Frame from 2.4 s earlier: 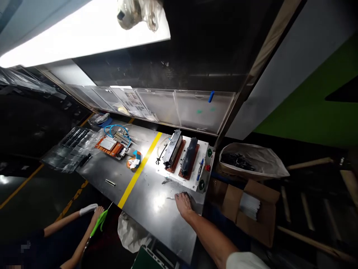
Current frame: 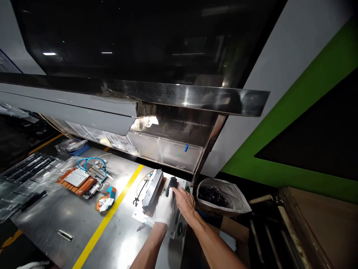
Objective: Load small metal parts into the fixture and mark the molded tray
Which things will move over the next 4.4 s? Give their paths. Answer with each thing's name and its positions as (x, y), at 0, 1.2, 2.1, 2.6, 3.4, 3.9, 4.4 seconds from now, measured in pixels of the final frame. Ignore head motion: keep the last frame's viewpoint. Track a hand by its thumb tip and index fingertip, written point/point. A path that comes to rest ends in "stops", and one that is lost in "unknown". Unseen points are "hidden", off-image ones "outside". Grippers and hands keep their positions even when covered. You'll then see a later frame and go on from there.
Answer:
left hand: (169, 201)/(171, 188) (165, 213)/(165, 205) (164, 209)/(164, 204) (164, 209)/(165, 201) (165, 213)/(165, 206) stops
right hand: (179, 194)/(173, 191) (172, 213)/(167, 209) (172, 211)/(167, 209) (174, 207)/(169, 198) (177, 215)/(171, 207) (171, 210)/(168, 210) (174, 210)/(168, 207)

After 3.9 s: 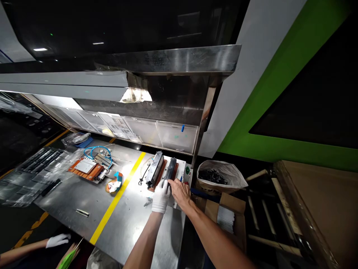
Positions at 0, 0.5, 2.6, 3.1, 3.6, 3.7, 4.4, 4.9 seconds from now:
black molded plastic tray: (154, 169) (154, 169) (154, 169) (157, 190) (163, 232) (173, 248) outside outside
blue marker pen: (178, 177) (178, 177) hidden (211, 228) outside outside hidden hidden
left hand: (168, 186)/(168, 180) (168, 186)/(166, 179) (135, 206)/(128, 194) unknown

